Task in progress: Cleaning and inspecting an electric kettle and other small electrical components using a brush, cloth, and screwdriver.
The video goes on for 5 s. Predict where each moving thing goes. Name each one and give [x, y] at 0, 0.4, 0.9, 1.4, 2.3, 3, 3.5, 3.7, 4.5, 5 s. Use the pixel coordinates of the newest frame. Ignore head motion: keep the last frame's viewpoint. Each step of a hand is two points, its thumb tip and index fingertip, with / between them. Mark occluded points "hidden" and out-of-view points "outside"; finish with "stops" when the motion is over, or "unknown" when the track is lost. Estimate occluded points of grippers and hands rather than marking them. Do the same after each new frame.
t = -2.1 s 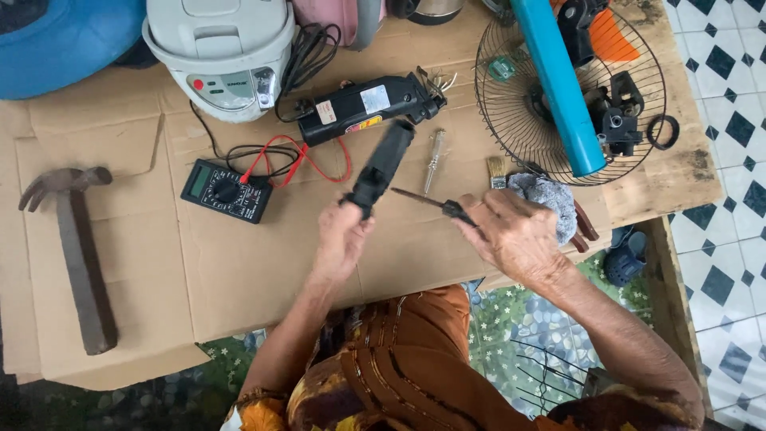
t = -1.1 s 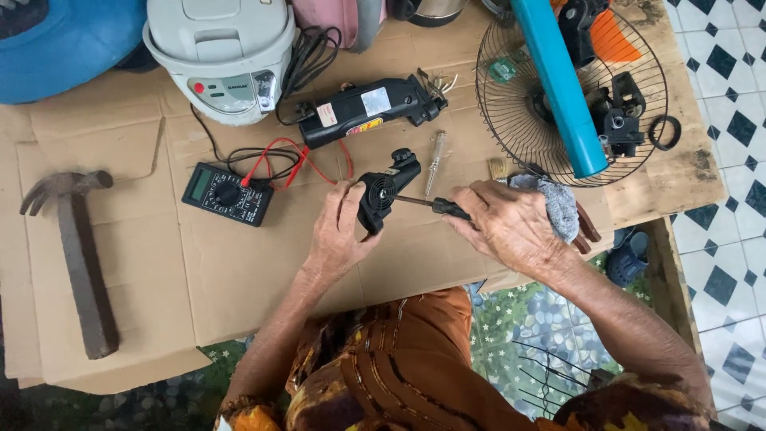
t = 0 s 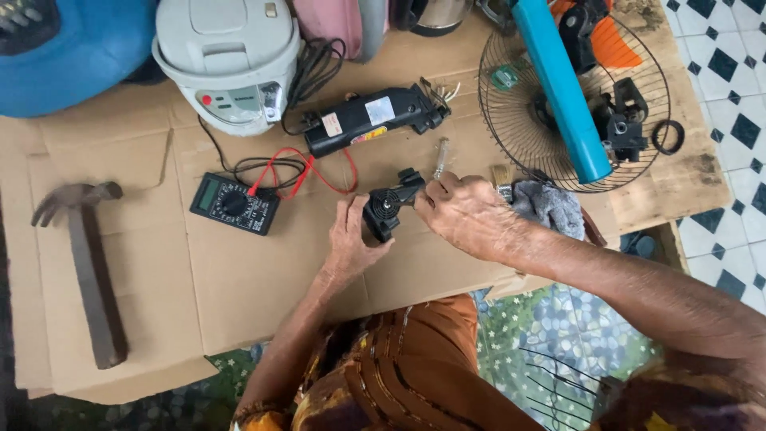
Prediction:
black plastic fan neck joint: [389, 205] [369, 205] [374, 211] [377, 203] [378, 204] [382, 199] [378, 192] stops
black-handled screwdriver: [418, 199] [411, 197] [403, 196] [395, 194] [388, 189] [423, 204] [425, 203] [424, 203] [403, 197] [406, 201]
left hand: [391, 240]/[367, 195] [392, 232]/[359, 188] [389, 234]/[360, 186] [388, 234]/[359, 186] [388, 236]/[360, 189] [388, 235]/[360, 188] [382, 223]/[359, 186] stops
right hand: [437, 201]/[432, 201] [406, 204]/[407, 213] [372, 167]/[370, 171] [418, 191]/[425, 194] [400, 175]/[409, 170] [432, 212]/[448, 211] [437, 213]/[444, 202] [434, 212]/[440, 201] [419, 202]/[421, 201] [429, 207]/[431, 213]

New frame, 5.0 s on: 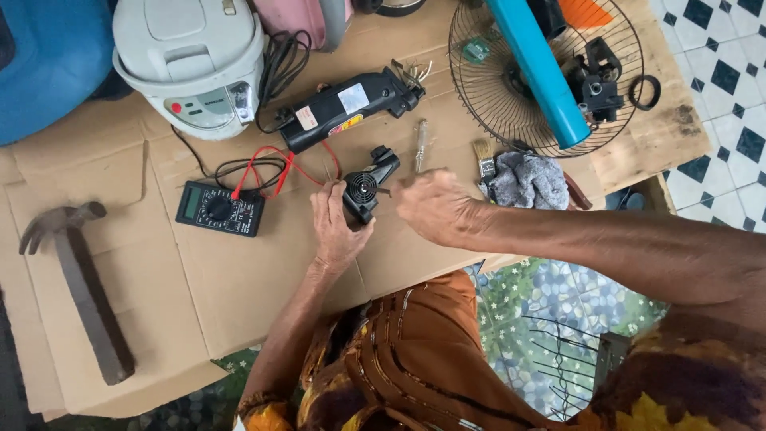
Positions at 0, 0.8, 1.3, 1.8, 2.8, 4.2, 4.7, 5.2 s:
black-handled screwdriver: [393, 192] [399, 194] [410, 215] [413, 207] [410, 200] [402, 198] [385, 199] [392, 197]
right hand: [416, 195]/[419, 201] [420, 205]/[430, 208] [413, 228]/[425, 229] [436, 218]/[439, 211] [423, 216]/[435, 210] [414, 205]/[424, 197] [413, 208]/[419, 216] [422, 200]/[425, 209]

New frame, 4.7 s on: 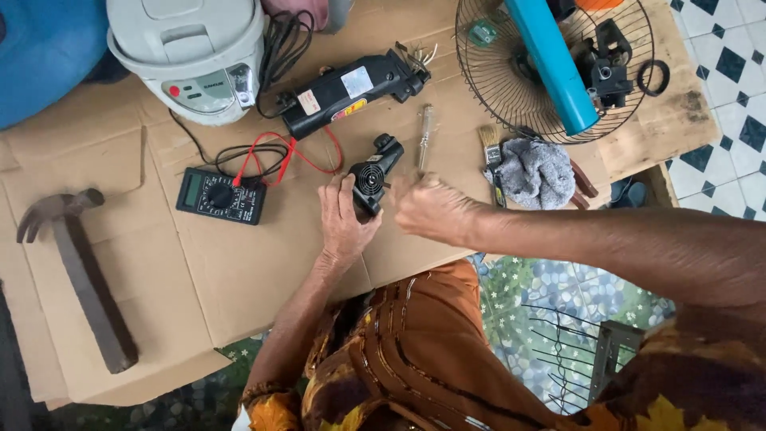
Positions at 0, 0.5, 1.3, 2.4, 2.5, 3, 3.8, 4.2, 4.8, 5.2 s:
black plastic fan neck joint: [372, 176] [373, 174] [371, 170] [369, 176] [364, 171] [374, 167] [382, 177] [362, 172] [353, 172] [355, 172]
black-handled screwdriver: [393, 186] [404, 183] [420, 186] [414, 199] [439, 177] [475, 135] [475, 135] [475, 135] [475, 135] [462, 143]
clear tester screwdriver: [425, 140] [425, 140] [425, 140] [425, 140] [425, 140] [425, 140] [425, 140] [425, 140] [455, 144] [470, 146]
small paintbrush: [493, 162] [493, 162] [493, 162] [493, 162] [493, 162] [493, 162] [493, 162] [503, 176] [411, 112] [461, 180]
left hand: [378, 205]/[354, 174] [378, 205]/[353, 175] [380, 208]/[349, 174] [379, 208]/[345, 175] [377, 205]/[337, 174] [379, 203]/[334, 172] [387, 212]/[355, 173] [372, 206]/[330, 173] [369, 203]/[318, 173] [369, 208]/[321, 174]
right hand: [420, 195]/[426, 203] [429, 187]/[432, 197] [419, 199]/[432, 197] [408, 209]/[418, 202] [427, 189]/[433, 179] [472, 166]/[486, 156] [502, 173]/[512, 161] [492, 205]/[510, 199] [417, 138]/[434, 122] [473, 165]/[481, 167]

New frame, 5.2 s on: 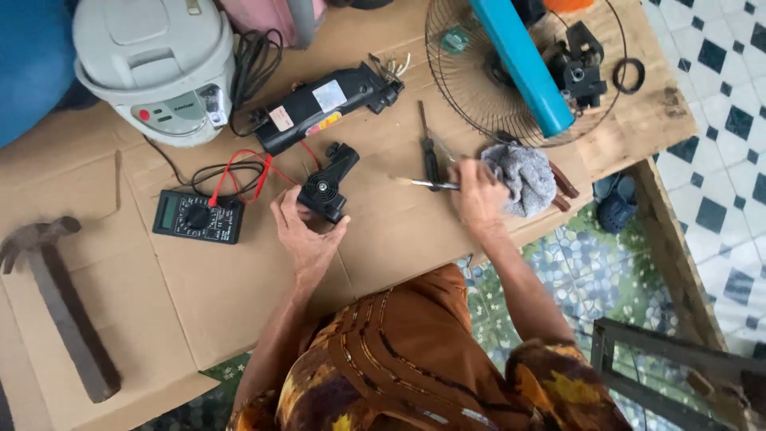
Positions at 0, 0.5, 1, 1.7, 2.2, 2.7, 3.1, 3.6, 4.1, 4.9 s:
black plastic fan neck joint: [326, 183] [300, 223] [292, 231] stops
black-handled screwdriver: [427, 148] [418, 163] [333, 209] stops
clear tester screwdriver: [444, 150] [395, 189] [342, 231] stops
small paintbrush: [433, 184] [403, 186] [370, 195] [348, 202] stops
gray cloth: [523, 178] [523, 178] [523, 178] [510, 159] [384, 148] [436, 149] [430, 179] [425, 187] [566, 234] [429, 236]
left hand: [351, 217]/[299, 187] [326, 255]/[274, 224] [315, 265]/[263, 233] [350, 241]/[323, 217] [392, 245]/[371, 216] [387, 252]/[373, 223] [389, 250]/[379, 221] [387, 250]/[375, 219] [389, 254]/[374, 213] [430, 207]/[424, 207]
right hand: [454, 166]/[461, 168] [419, 200]/[442, 174] [374, 210]/[387, 189] [485, 179]/[534, 157] [398, 157]/[382, 130] [451, 140]/[444, 130] [438, 188]/[422, 176] [442, 194]/[425, 174] [515, 247]/[519, 233] [434, 201]/[443, 205]

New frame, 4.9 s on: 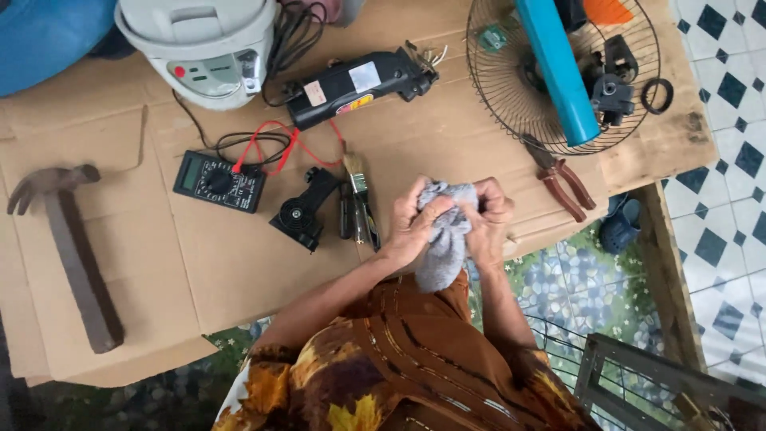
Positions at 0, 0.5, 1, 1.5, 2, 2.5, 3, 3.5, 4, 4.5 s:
black plastic fan neck joint: [303, 211] [303, 211] [303, 211] [305, 206] [333, 206] [378, 158] stops
black-handled screwdriver: [346, 198] [346, 198] [346, 198] [346, 198] [402, 163] [442, 151] [473, 139] [484, 126] stops
small paintbrush: [361, 195] [361, 195] [361, 195] [360, 185] [432, 167] [472, 146] [471, 146] [521, 163] [424, 197] [424, 175]
gray cloth: [445, 230] [514, 184] [513, 176] [543, 188] stops
left hand: [453, 200]/[447, 199] [498, 196]/[500, 164] [401, 244]/[401, 219] [322, 248]/[283, 201] [348, 241]/[310, 202] [383, 203]/[363, 149] [397, 194]/[360, 146] [392, 202]/[362, 155] [384, 204]/[365, 151] [381, 206]/[363, 150]
right hand: [456, 195]/[464, 200] [491, 194]/[491, 186] [493, 188]/[522, 160] [354, 228]/[363, 193] [424, 200]/[422, 176] [442, 175]/[457, 159] [458, 167]/[479, 166] [521, 181]/[529, 177] [428, 203]/[427, 195] [428, 178]/[425, 174]

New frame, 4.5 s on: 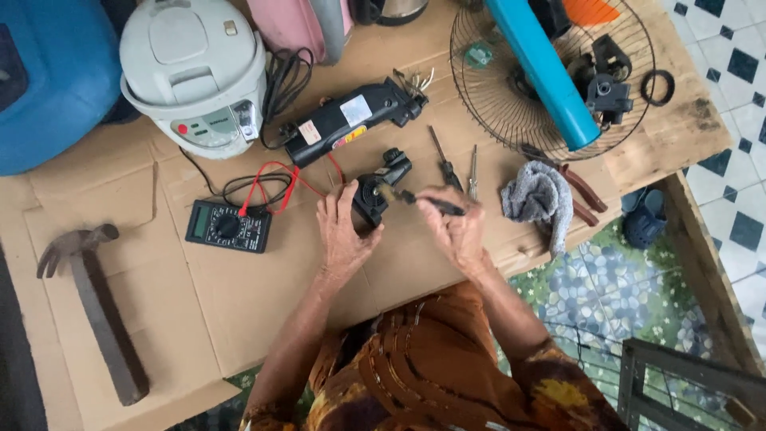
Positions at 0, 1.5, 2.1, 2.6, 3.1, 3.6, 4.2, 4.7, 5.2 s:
small paintbrush: [416, 199] [427, 179] [416, 180] [415, 188] [418, 182] [412, 194] [407, 189] [397, 198] [404, 174]
right hand: [419, 202]/[416, 199] [436, 177]/[433, 181] [445, 168]/[433, 175] [429, 180]/[425, 181] [415, 186]/[412, 183] [409, 194]/[409, 194] [400, 191]/[398, 186] [395, 197]/[389, 188] [404, 177]/[402, 173]

